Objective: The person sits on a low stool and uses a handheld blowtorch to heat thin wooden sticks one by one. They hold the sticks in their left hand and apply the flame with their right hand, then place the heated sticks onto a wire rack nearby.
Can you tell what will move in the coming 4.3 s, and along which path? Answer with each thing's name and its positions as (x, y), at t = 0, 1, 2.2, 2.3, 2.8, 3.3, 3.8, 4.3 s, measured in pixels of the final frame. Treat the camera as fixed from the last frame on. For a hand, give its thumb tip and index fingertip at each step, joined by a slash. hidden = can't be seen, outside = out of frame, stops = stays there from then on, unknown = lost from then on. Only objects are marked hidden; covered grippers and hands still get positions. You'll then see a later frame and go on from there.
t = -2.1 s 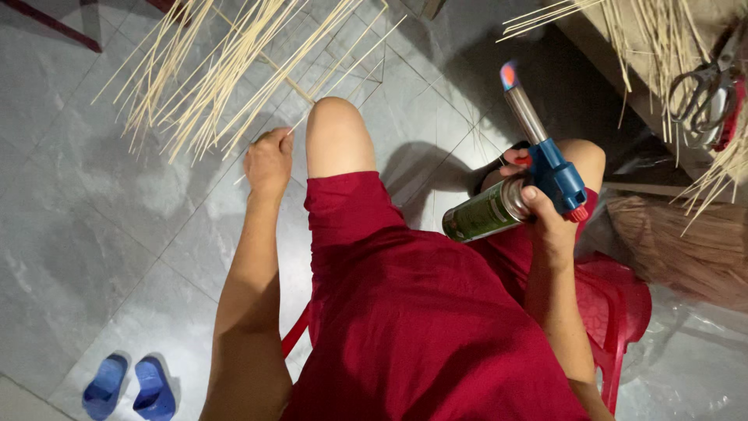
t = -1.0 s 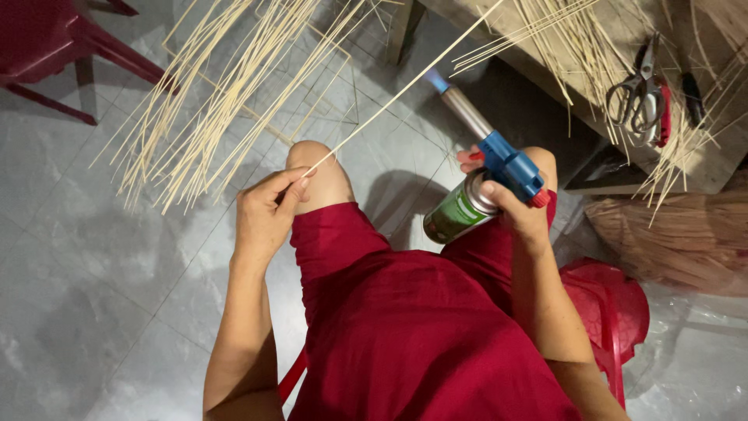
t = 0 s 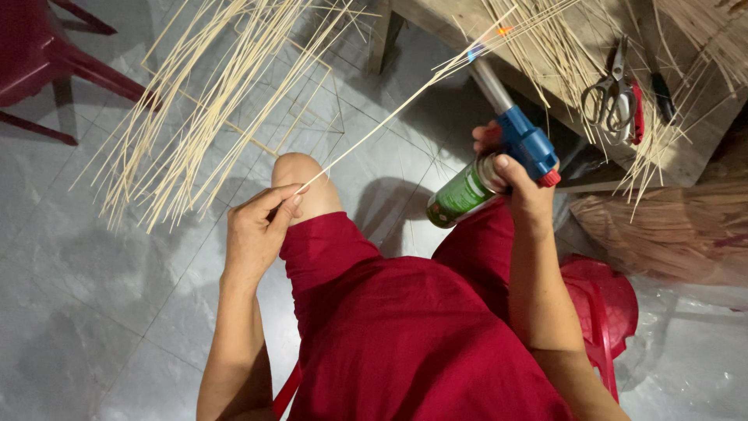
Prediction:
blue blowtorch with green gas canister: (503, 159) (437, 203) (446, 198) (452, 194) (458, 185) (477, 142) (498, 116) (448, 186)
single thin wooden stick: (400, 108) (407, 98) (417, 91) (417, 92) (405, 89) (469, 100) (457, 98) (394, 90)
left hand: (298, 198)/(302, 185) (316, 172)/(318, 162) (338, 156)/(336, 151) (336, 156)/(336, 151) (340, 154)/(338, 150) (373, 172)/(376, 163) (343, 173)/(349, 167) (336, 160)/(340, 155)
right hand: (501, 158)/(497, 124) (431, 215)/(420, 185) (442, 205)/(432, 175) (447, 202)/(438, 170) (452, 192)/(447, 155) (475, 145)/(468, 96) (497, 110)/(495, 69) (444, 196)/(434, 159)

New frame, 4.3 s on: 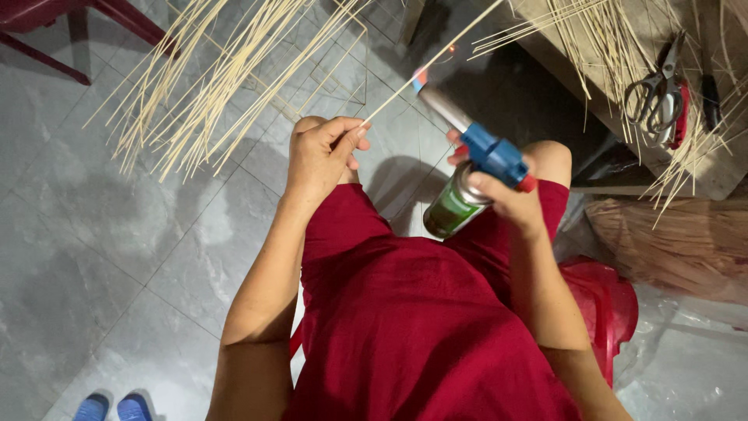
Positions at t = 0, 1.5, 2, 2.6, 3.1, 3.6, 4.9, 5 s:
blue blowtorch with green gas canister: (477, 171) (474, 170) (458, 157) (461, 145) (464, 171) (480, 163) (504, 152) (506, 156)
single thin wooden stick: (432, 61) (433, 60) (482, 67) (493, 73) (413, 61) (416, 58) (425, 67) (426, 61)
left hand: (362, 130)/(366, 126) (371, 126)/(375, 123) (409, 135)/(409, 134) (392, 146)/(398, 139) (372, 121)/(374, 119) (368, 121)/(371, 119) (366, 144)/(368, 149) (366, 136)/(368, 138)
right hand: (471, 181)/(465, 140) (473, 177)/(464, 143) (450, 164)/(444, 127) (454, 148)/(450, 109) (454, 181)/(448, 143) (473, 165)/(467, 131) (502, 152)/(498, 118) (505, 159)/(500, 129)

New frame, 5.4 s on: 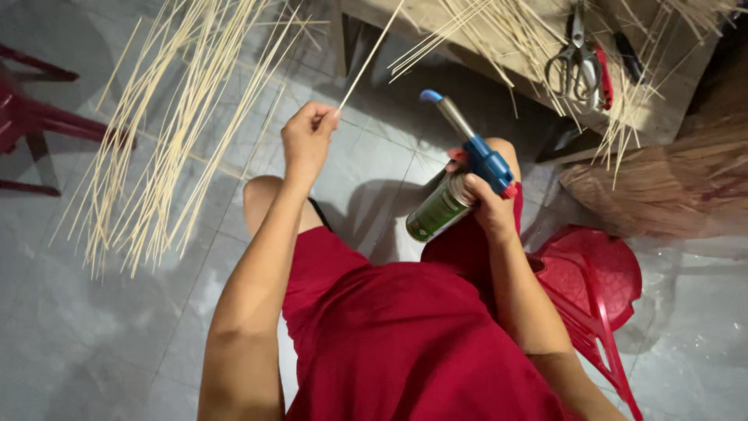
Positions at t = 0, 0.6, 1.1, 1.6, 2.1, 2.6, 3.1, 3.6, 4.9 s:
blue blowtorch with green gas canister: (472, 178) (499, 179) (448, 177) (416, 181) (419, 182) (420, 181) (420, 179) (419, 180) (409, 194)
single thin wooden stick: (370, 56) (465, 29) hidden hidden hidden hidden hidden hidden hidden
small bunch of thin wooden sticks: hidden hidden hidden hidden hidden hidden (237, 129) (246, 132) (308, 117)
left hand: (337, 111)/(335, 115) (423, 71)/(415, 63) (311, 163)/(307, 153) (209, 184)/(199, 177) (210, 178)/(208, 180) (204, 173)/(203, 175) (228, 177)/(218, 170) (232, 182)/(222, 171) (273, 206)/(273, 195)
right hand: (471, 179)/(477, 149) (500, 178)/(505, 147) (443, 179)/(437, 157) (411, 184)/(402, 162) (414, 182)/(406, 161) (414, 181)/(406, 161) (414, 180)/(405, 158) (413, 180)/(405, 159) (410, 203)/(395, 174)

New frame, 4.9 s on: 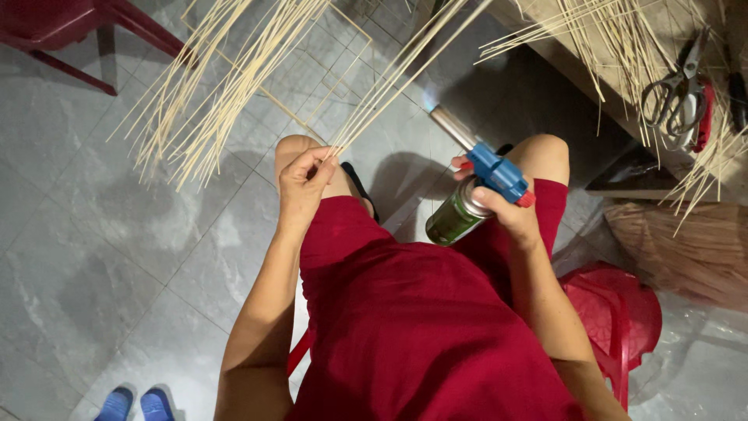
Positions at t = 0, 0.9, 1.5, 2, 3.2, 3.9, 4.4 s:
blue blowtorch with green gas canister: (479, 185) (487, 178) (508, 167) (496, 173) (505, 152) (527, 135) (502, 156)
small bunch of thin wooden sticks: (395, 80) (409, 95) (420, 92) (418, 92) (424, 97) (427, 93) (423, 91)
left hand: (335, 161)/(337, 150) (346, 171)/(350, 161) stops
right hand: (479, 194)/(469, 160) (481, 184)/(474, 154) (505, 172)/(498, 147) (494, 182)/(488, 147) (497, 156)/(495, 121) (522, 136)/(525, 98) (496, 165)/(491, 132)

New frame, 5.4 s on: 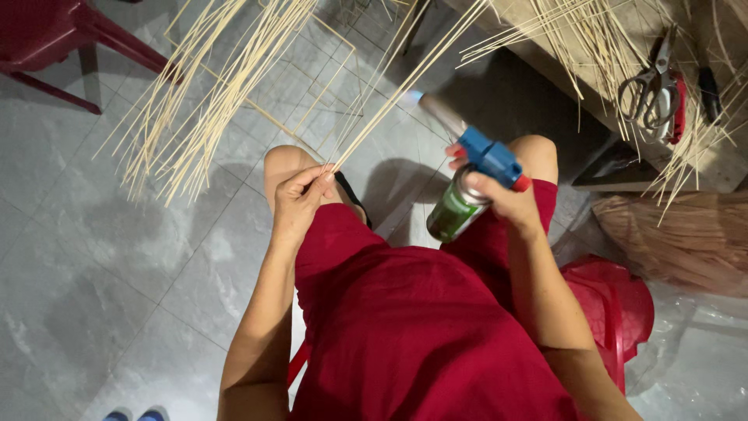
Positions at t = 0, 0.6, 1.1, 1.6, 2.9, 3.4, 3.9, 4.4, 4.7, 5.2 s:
blue blowtorch with green gas canister: (477, 173) (532, 133) (504, 151) (485, 162) (474, 165) (458, 160) (464, 154) (469, 153) (480, 147) (515, 152)
small bunch of thin wooden sticks: (395, 91) (403, 90) (401, 94) (391, 93) (289, 100) (321, 106) (333, 120) (388, 157) (398, 167) (352, 105)
left hand: (330, 176)/(335, 166) (327, 183)/(333, 176) (329, 182)/(336, 176) (332, 176)/(339, 169) (362, 128)/(369, 122) (402, 131)/(411, 124) (419, 190)/(420, 182) (368, 180)/(364, 156) (365, 190)/(381, 194) (336, 166)/(346, 165)
right hand: (471, 179)/(462, 151) (533, 128)/(537, 96) (501, 152)/(497, 119) (481, 169)/(469, 140) (474, 166)/(464, 126) (453, 154)/(447, 136) (456, 147)/(458, 123) (459, 146)/(461, 120) (472, 137)/(476, 106) (513, 147)/(523, 107)

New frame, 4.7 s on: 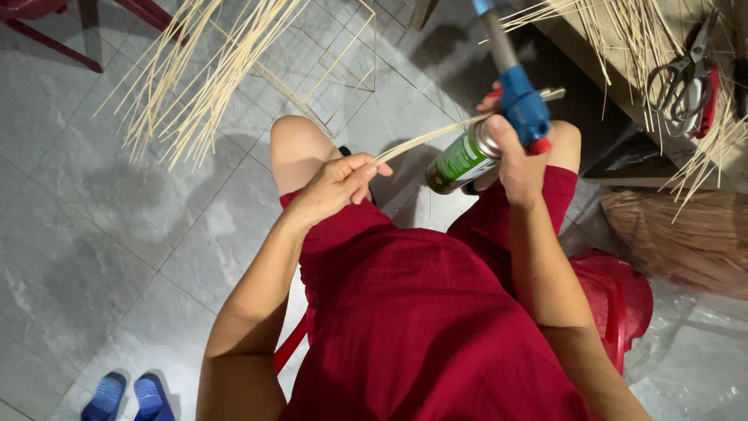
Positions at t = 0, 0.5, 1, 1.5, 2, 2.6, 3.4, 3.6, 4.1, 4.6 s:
blue blowtorch with green gas canister: (500, 129) (538, 136) (477, 162) (501, 136) (507, 133) (508, 132) (517, 125) (496, 147) (524, 120) (506, 139)
small bunch of thin wooden sticks: (411, 144) (367, 75) (370, 70) (382, 75) (393, 76) stops
left hand: (375, 167)/(391, 172) (346, 139)/(356, 139) (349, 133)/(360, 134) (357, 141)/(366, 141) (355, 148)/(364, 145) (355, 151)/(362, 143) (354, 154)/(361, 145) (355, 153)/(361, 144) (354, 155)/(360, 142) (352, 152)/(357, 135)
right hand: (493, 117)/(499, 83) (536, 130)/(551, 88) (470, 167)/(467, 138) (496, 132)/(498, 99) (504, 127)/(506, 93) (505, 127)/(507, 93) (513, 122)/(516, 91) (487, 147)/(484, 118) (519, 113)/(523, 80) (501, 137)/(496, 104)

